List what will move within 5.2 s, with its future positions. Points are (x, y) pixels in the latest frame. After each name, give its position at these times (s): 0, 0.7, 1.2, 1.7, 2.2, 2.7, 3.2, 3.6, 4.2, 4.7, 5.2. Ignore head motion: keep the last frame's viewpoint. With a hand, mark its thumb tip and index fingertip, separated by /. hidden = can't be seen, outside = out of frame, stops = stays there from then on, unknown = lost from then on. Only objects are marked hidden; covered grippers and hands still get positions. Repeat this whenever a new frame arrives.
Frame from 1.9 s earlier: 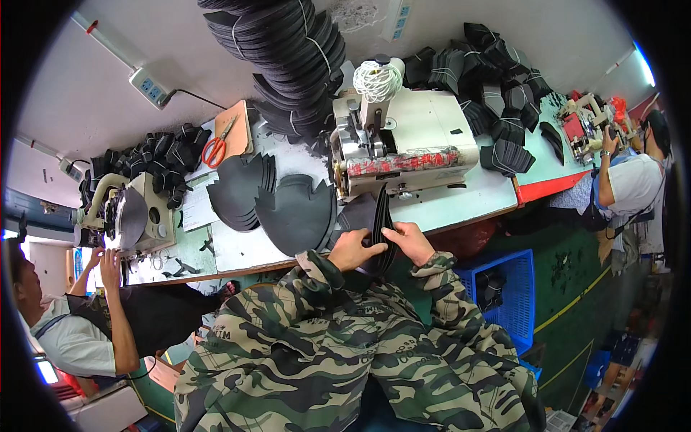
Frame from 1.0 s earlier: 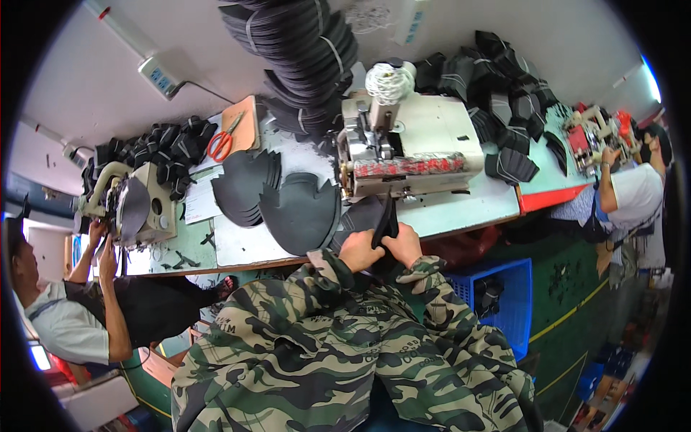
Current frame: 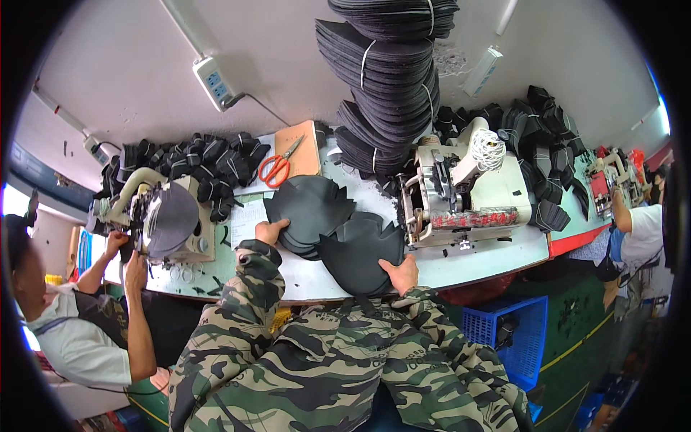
stack of black shoe-upper pieces: (309, 213) (309, 202) (361, 236) (368, 258) (372, 259) (369, 258) (391, 258) (391, 258) (391, 258) (377, 256) (362, 263)
left hand: (287, 220)/(280, 229) (298, 204)/(296, 202) (339, 246)/(339, 239) (373, 227)/(367, 199) (380, 237)/(365, 219) (365, 233)/(349, 220) (423, 168)/(419, 159) (437, 167)/(429, 149) (437, 164)/(439, 158) (362, 239)/(362, 219) (364, 251)/(351, 231)
right hand: (382, 262)/(405, 259) (382, 262)/(390, 255) (408, 256)/(395, 258) (402, 277)/(405, 282) (391, 279)/(403, 282) (387, 265)/(397, 255) (418, 233)/(417, 215) (432, 227)/(432, 203) (433, 227)/(431, 204) (409, 270)/(416, 257) (386, 281)/(403, 279)

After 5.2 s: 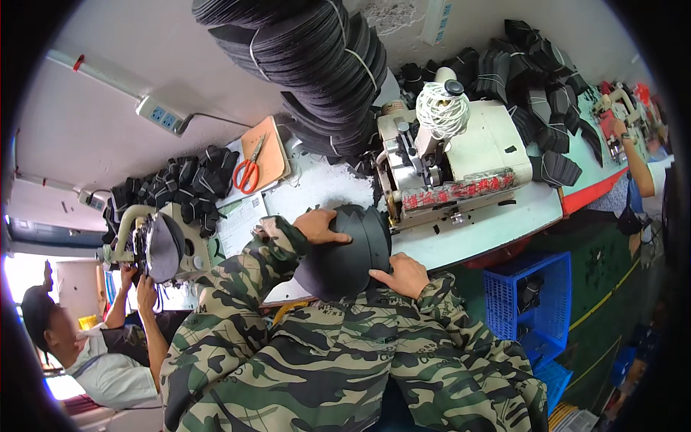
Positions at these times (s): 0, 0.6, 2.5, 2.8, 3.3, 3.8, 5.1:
stack of black shoe-upper pieces: (343, 255) (339, 254) (353, 248) (351, 249) (349, 242) (363, 245) (363, 245)
left hand: (347, 241)/(334, 219) (348, 244)/(340, 209) (332, 255)/(313, 246) (317, 245)/(295, 238) (321, 222)/(294, 209) (367, 172)/(349, 163) (360, 162)/(365, 170)
right hand: (375, 269)/(396, 261) (358, 259)/(377, 229) (375, 256)/(391, 265) (377, 250)/(393, 258) (423, 248)/(428, 255) (457, 229)/(455, 230) (443, 226)/(452, 234)

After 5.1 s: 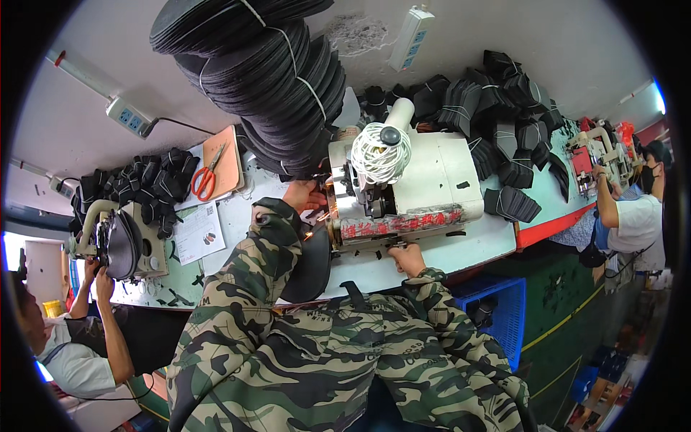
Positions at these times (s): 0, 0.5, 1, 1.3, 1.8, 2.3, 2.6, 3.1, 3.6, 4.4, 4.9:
black shoe-upper piece: hidden hidden (318, 287) (373, 262) (370, 252) (419, 229) (463, 188) (463, 190) (463, 190) hidden hidden
black shoe-upper piece: hidden hidden hidden hidden hidden hidden hidden (357, 286) (373, 257) (458, 189) (458, 189)
black shoe-upper piece: hidden hidden hidden hidden hidden hidden hidden hidden hidden (310, 284) (364, 256)
left hand: (314, 180)/(318, 188) (282, 236)/(283, 221) (333, 271)/(336, 262) (353, 227)/(350, 226) (348, 214)/(341, 218) (316, 204)/(309, 202) (277, 243)/(271, 228) (339, 266)/(344, 259) (360, 206)/(354, 205) (327, 260)/(327, 251) (349, 210)/(342, 211)
right hand: (390, 250)/(397, 259) (388, 248)/(395, 255) (392, 282)/(388, 258) (406, 257)/(395, 242) (397, 251)/(394, 249) (439, 244)/(433, 240) (434, 221)/(449, 196) (408, 207)/(412, 176) (392, 266)/(383, 265) (391, 288)/(383, 253) (392, 251)/(382, 250)

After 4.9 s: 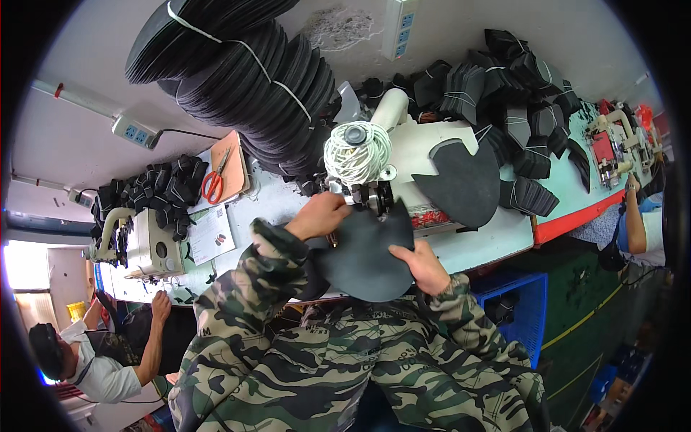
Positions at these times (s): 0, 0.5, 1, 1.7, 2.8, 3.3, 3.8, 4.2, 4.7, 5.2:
black shoe-upper piece: (368, 255) (459, 184) (460, 187) hidden hidden hidden hidden hidden hidden hidden
black shoe-upper piece: hidden hidden (368, 255) (459, 184) (459, 187) hidden hidden hidden hidden hidden
black shoe-upper piece: hidden hidden hidden hidden (376, 256) (468, 187) (472, 194) (472, 194) (472, 194) hidden
black shoe-upper piece: hidden hidden hidden hidden hidden hidden (363, 264) (367, 260) (375, 256) (476, 195)
left hand: (349, 209)/(343, 210) (284, 237)/(278, 226) (344, 221)/(342, 226) (284, 229)/(278, 220) (356, 201)/(353, 202) (268, 242)/(262, 230) (339, 233)/(340, 233) (356, 207)/(351, 206) (355, 205)/(350, 205) (279, 240)/(271, 227)
right hand: (391, 251)/(383, 250) (465, 223)/(470, 194) (391, 255)/(386, 248) (461, 229)/(461, 200) (393, 256)/(388, 254) (460, 229)/(465, 198) (390, 265)/(384, 258) (394, 255)/(388, 255) (389, 264)/(383, 262) (480, 227)/(500, 200)

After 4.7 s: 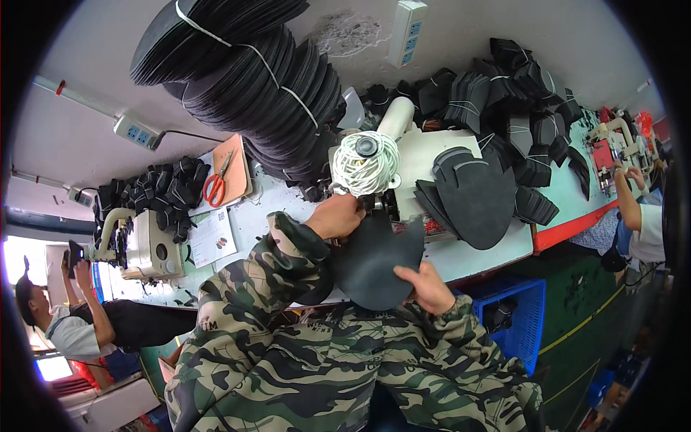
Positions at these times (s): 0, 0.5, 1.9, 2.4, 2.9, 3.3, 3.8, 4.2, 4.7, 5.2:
black shoe-upper piece: (378, 262) (478, 203) (457, 183) hidden hidden hidden hidden hidden hidden hidden
black shoe-upper piece: hidden hidden (376, 260) (460, 185) (460, 185) (460, 185) (460, 185) hidden hidden hidden
black shoe-upper piece: hidden hidden hidden hidden (323, 261) (304, 263) (376, 263) (487, 161) (461, 184) (461, 184)
black shoe-upper piece: hidden hidden hidden hidden hidden hidden hidden hidden (356, 277) (373, 262)
left hand: (358, 212)/(353, 211) (281, 244)/(273, 231) (359, 211)/(352, 215) (284, 240)/(276, 232) (299, 236)/(297, 234) (307, 259)/(312, 253) (358, 215)/(351, 217) (295, 232)/(288, 221) (340, 254)/(345, 252) (361, 211)/(356, 216)
right hand: (392, 270)/(386, 269) (482, 234)/(502, 208) (385, 273)/(380, 268) (436, 238)/(439, 209) (375, 282)/(373, 263) (383, 289)/(381, 260) (396, 257)/(390, 257) (486, 216)/(486, 195) (391, 277)/(384, 259) (387, 281)/(379, 287)

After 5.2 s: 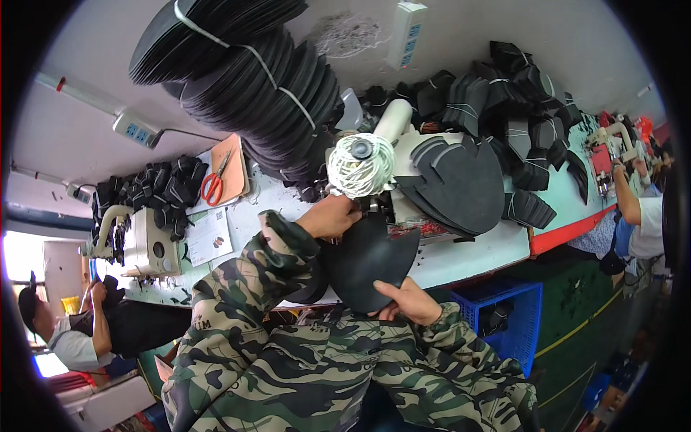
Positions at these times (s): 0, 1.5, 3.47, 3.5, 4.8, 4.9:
black shoe-upper piece: (368, 264) (460, 193) hidden hidden hidden hidden
black shoe-upper piece: hidden (371, 263) (454, 203) (454, 203) hidden hidden
black shoe-upper piece: hidden hidden (499, 196) (494, 187) (470, 193) (470, 193)
left hand: (357, 213)/(353, 217) (358, 213)/(353, 215) (290, 219)/(283, 214) (283, 231)/(276, 224) (342, 237)/(343, 244) (341, 230)/(338, 234)
right hand: (382, 283)/(375, 289) (386, 274)/(380, 275) (491, 240)/(489, 218) (492, 233)/(494, 207) (389, 270)/(383, 262) (387, 258)/(384, 257)

